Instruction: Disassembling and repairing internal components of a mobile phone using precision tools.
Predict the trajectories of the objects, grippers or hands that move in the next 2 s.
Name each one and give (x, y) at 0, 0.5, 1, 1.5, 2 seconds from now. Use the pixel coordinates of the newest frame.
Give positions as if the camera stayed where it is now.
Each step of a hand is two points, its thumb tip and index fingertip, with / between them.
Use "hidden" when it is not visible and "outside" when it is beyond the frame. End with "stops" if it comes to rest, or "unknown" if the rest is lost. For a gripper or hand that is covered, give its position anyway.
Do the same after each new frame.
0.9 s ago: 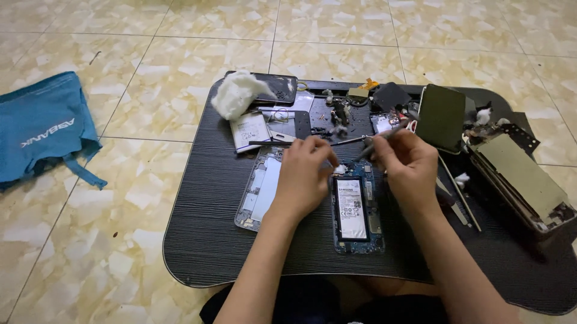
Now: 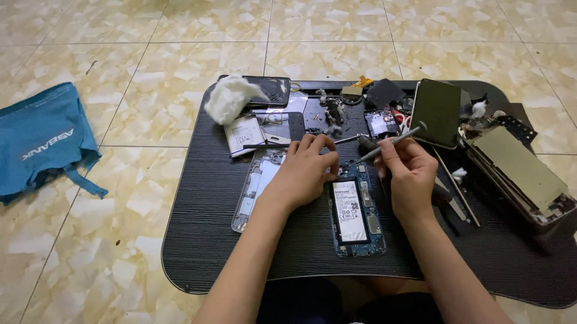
gray precision screwdriver: (389, 145) (390, 145) (392, 146) (394, 162) (380, 172)
left hand: (333, 177)/(328, 178) (333, 174)/(334, 173) (322, 180)/(328, 170) (315, 174)/(314, 173) (322, 182)/(315, 179)
right hand: (385, 141)/(378, 143) (386, 141)/(380, 142) (388, 143)/(382, 145) (378, 166)/(378, 167) (361, 187)/(369, 185)

